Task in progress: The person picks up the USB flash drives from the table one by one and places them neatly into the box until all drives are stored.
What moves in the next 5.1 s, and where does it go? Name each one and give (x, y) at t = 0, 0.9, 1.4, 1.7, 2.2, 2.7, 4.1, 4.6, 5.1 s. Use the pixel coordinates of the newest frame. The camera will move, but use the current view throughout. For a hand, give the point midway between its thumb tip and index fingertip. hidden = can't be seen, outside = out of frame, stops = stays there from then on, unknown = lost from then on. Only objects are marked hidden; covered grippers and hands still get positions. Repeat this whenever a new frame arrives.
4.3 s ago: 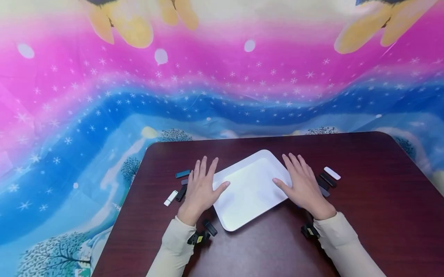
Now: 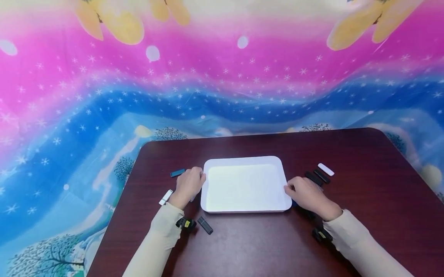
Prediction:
left hand: (205, 178) (207, 178) (208, 178) (206, 174) (206, 174) (218, 177) (257, 191) (268, 193) (277, 193)
right hand: (292, 193) (293, 192) (291, 192) (291, 186) (291, 181) (295, 182) (324, 177) (330, 174) (333, 174)

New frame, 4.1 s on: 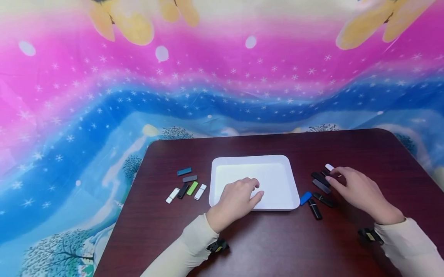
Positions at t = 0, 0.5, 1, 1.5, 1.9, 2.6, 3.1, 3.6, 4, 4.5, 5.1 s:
white USB flash drive: (332, 168) (332, 168) (332, 168) (332, 168) (334, 170) (333, 170) (335, 168) (333, 165) (329, 165) (319, 164) (306, 167)
left hand: (263, 190) (274, 193) (284, 193) (291, 194) (295, 195) (301, 198) (300, 198) (294, 194) (287, 194) (277, 192) (267, 191)
right hand: (331, 178) (337, 175) (340, 174) (342, 175) (342, 176) (342, 176) (344, 174) (342, 171) (338, 171) (328, 171) (317, 173)

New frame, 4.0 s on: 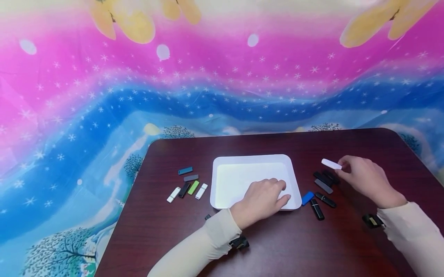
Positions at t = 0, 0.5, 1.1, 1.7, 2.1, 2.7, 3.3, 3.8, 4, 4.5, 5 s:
white USB flash drive: (332, 165) (321, 164) (309, 167) (292, 172) (279, 177) (269, 180) (261, 187) stops
left hand: (289, 194) (279, 192) (268, 191) (258, 188) (254, 187) (247, 185) stops
right hand: (341, 171) (331, 171) (319, 173) (301, 179) (288, 180) (277, 184) (270, 187) (268, 187) (266, 188) (265, 181) (265, 182)

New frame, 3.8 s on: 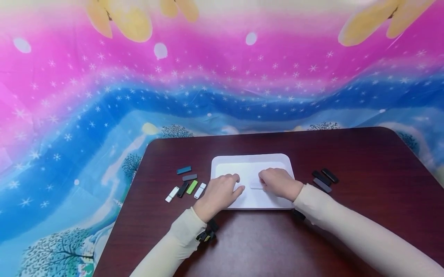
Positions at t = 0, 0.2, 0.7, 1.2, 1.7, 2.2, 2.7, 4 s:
left hand: (243, 185) (243, 186) (243, 186) (243, 185) (241, 188) (241, 193) (235, 191) (202, 185)
right hand: (267, 186) (265, 187) (263, 180) (264, 181) (266, 185) (266, 193) (261, 196) (249, 195)

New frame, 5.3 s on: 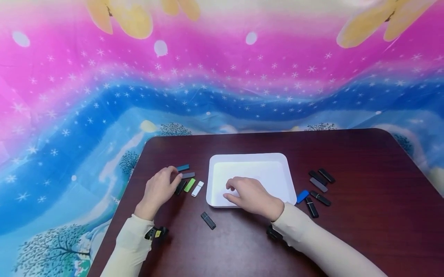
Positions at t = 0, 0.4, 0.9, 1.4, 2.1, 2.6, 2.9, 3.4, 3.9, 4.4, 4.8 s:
teal USB flash drive: (182, 168) (182, 168) (182, 168) (182, 167) (180, 163) (182, 162) (184, 160) (195, 159) (210, 162) (223, 169) (234, 171)
left hand: (181, 175) (176, 170) (177, 169) (178, 171) (176, 167) (178, 166) (180, 165) (192, 164) (205, 166) (217, 173) (228, 175)
right hand: (228, 193) (224, 193) (224, 193) (224, 193) (224, 192) (225, 192) (230, 192) (240, 188) (251, 186) (260, 185) (263, 183)

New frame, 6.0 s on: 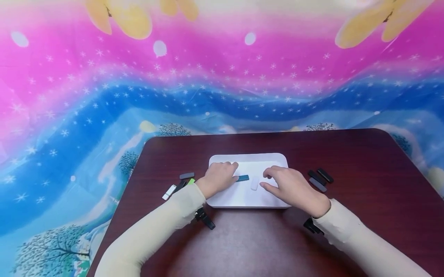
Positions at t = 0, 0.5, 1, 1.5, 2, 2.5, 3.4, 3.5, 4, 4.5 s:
left hand: (239, 174) (236, 173) (236, 172) (240, 178) (251, 179) (259, 184) (277, 195) (278, 196) (287, 199) (297, 204)
right hand: (265, 183) (266, 183) (268, 184) (274, 185) (287, 180) (300, 177) (318, 175) (319, 176) (324, 175) (331, 179)

